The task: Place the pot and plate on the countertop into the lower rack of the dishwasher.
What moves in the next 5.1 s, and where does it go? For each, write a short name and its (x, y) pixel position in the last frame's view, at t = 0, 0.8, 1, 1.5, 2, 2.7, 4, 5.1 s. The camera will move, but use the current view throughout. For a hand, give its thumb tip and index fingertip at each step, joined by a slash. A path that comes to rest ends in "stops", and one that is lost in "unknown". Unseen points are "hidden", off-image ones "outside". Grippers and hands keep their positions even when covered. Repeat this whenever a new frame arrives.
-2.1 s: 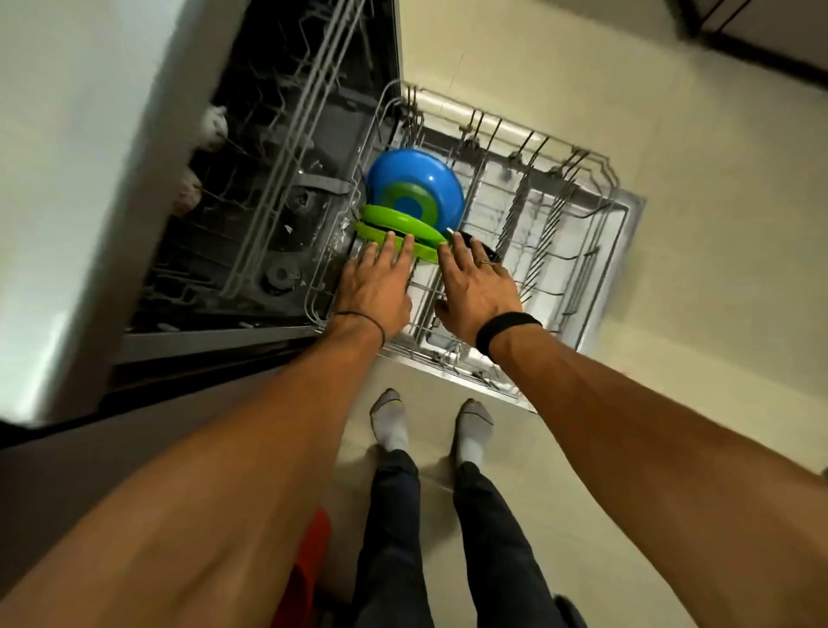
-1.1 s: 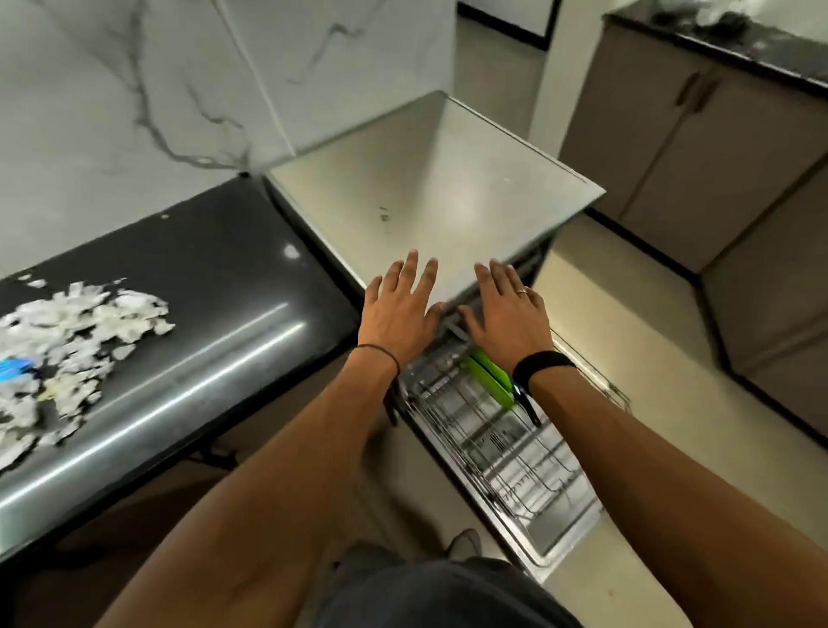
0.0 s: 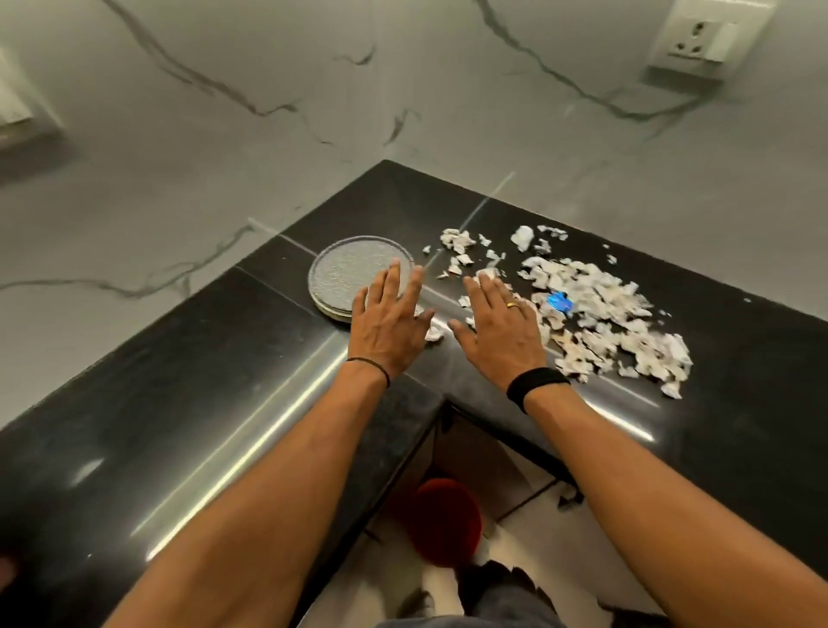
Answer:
gray speckled plate: (360, 273) (360, 273) (365, 272) (378, 262) (450, 255) (680, 435) outside outside
left hand: (429, 309)/(415, 266) (348, 296)/(326, 272) (351, 301)/(329, 275) (372, 293)/(370, 252) (430, 274)/(450, 252) (651, 420)/(675, 416) outside outside
right hand: (451, 320)/(472, 280) (381, 307)/(375, 303) (389, 302)/(385, 304) (402, 280)/(402, 275) (471, 283)/(472, 244) (702, 456)/(690, 429) outside outside

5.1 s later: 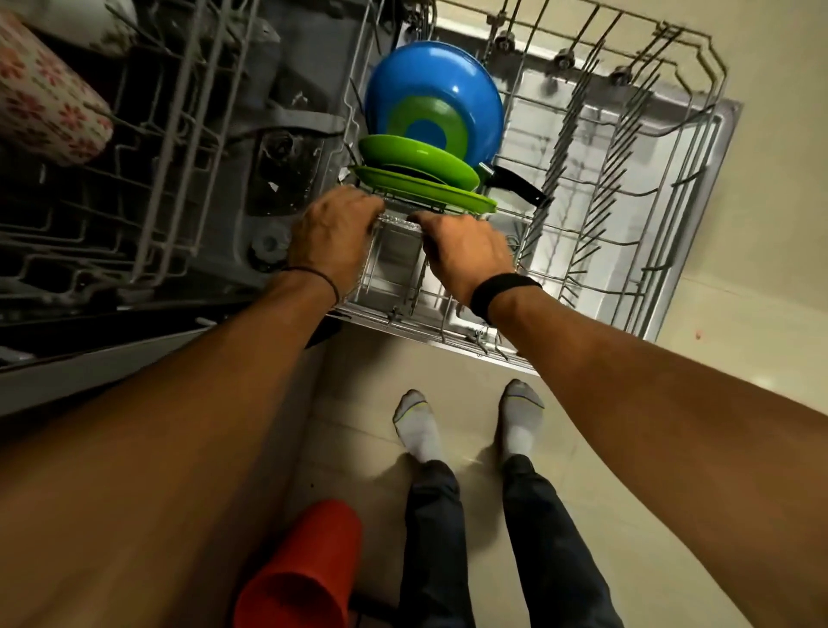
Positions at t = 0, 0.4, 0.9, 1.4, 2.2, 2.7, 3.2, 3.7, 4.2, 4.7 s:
left hand: (358, 221)/(373, 217) (358, 238)/(367, 198) (388, 246)/(382, 181) (564, 472)/(486, 209) unknown
right hand: (435, 226)/(415, 209) (412, 222)/(401, 214) (419, 256)/(421, 198) unknown

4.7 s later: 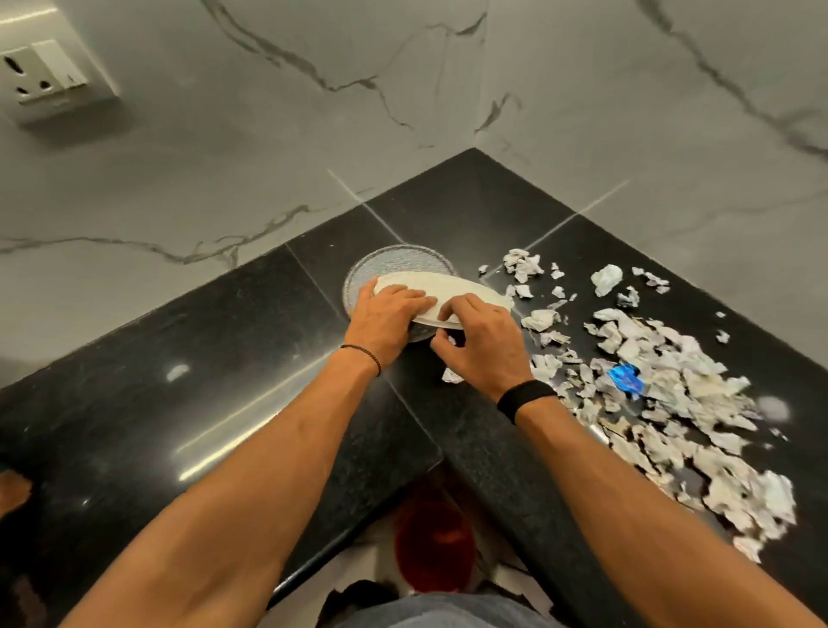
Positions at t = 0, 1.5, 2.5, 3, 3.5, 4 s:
cream plate: (440, 297) outside outside outside outside outside
left hand: (417, 319)/(434, 296) outside outside outside outside outside
right hand: (441, 333)/(448, 319) outside outside outside outside outside

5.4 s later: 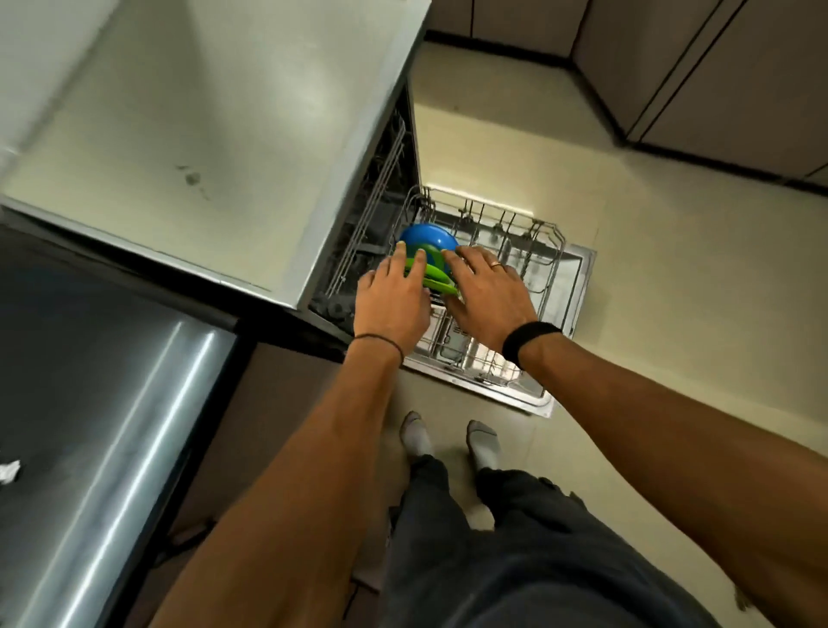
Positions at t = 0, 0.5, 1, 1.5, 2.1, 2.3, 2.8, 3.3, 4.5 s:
left hand: (422, 288)/(416, 247) (318, 275)/(278, 229) outside outside outside outside outside outside outside
right hand: (446, 293)/(450, 248) (343, 274)/(329, 214) outside outside outside outside outside outside outside

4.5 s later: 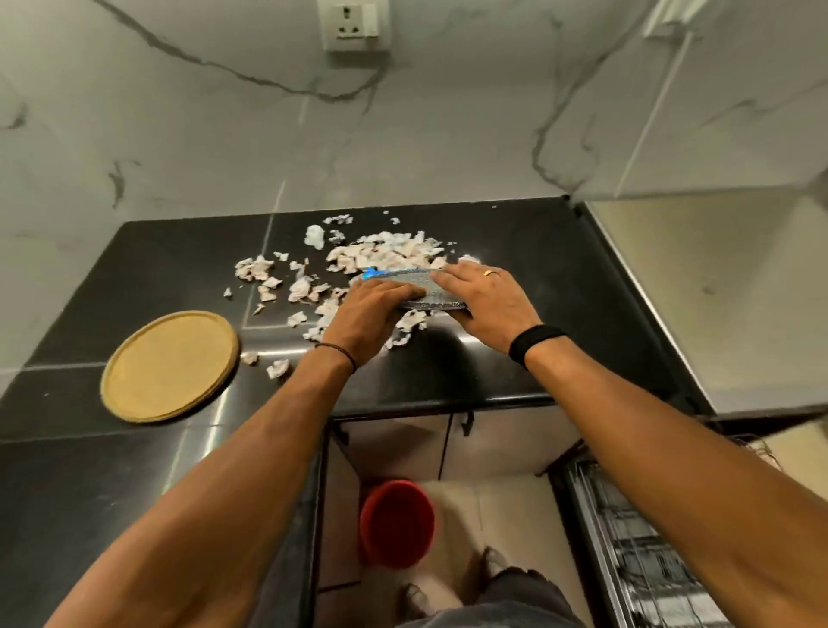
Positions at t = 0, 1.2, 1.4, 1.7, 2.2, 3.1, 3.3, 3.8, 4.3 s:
gray speckled plate: (417, 289) outside outside outside (728, 507) (665, 492) (670, 490) stops
left hand: (405, 306)/(421, 289) outside outside (824, 497)/outside (700, 478)/(719, 492) (647, 469)/(658, 477) (662, 479)/(668, 480) (654, 483)/(668, 479) (646, 481)/(669, 477)
right hand: (449, 312)/(435, 273) outside outside outside (742, 534)/(739, 519) (675, 512)/(673, 494) (676, 506)/(673, 495) (661, 521)/(686, 507) (656, 520)/(686, 504)

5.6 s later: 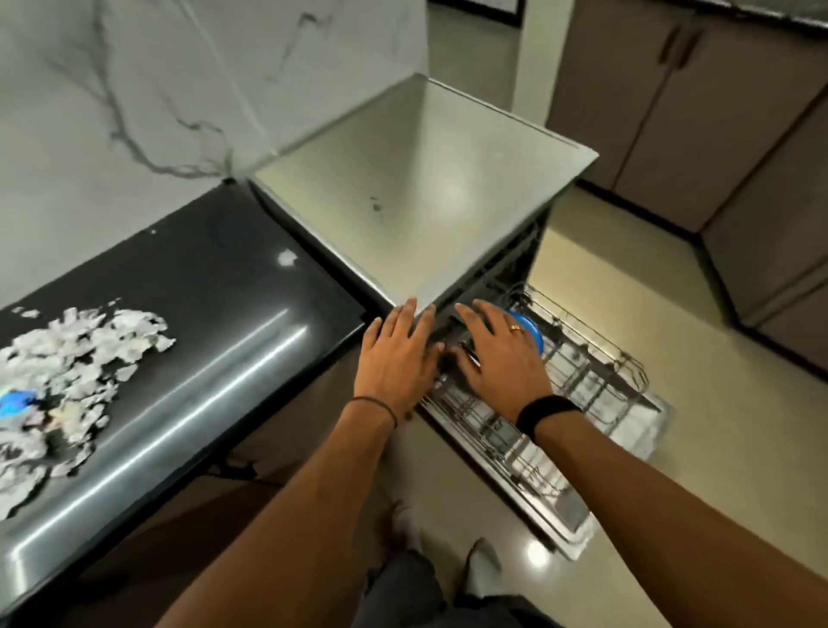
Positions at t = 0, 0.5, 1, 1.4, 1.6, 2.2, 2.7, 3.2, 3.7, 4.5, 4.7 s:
yellow speckled plate: hidden outside outside outside outside outside outside outside outside (323, 319) (413, 336)
left hand: (437, 341)/(426, 306) (145, 367)/(115, 332) outside outside outside outside outside outside outside (303, 335)/(318, 318) (387, 343)/(404, 328)
right hand: (455, 347)/(462, 307) (167, 350)/(163, 296) outside outside outside outside outside outside outside (358, 339)/(339, 313) (433, 360)/(421, 326)

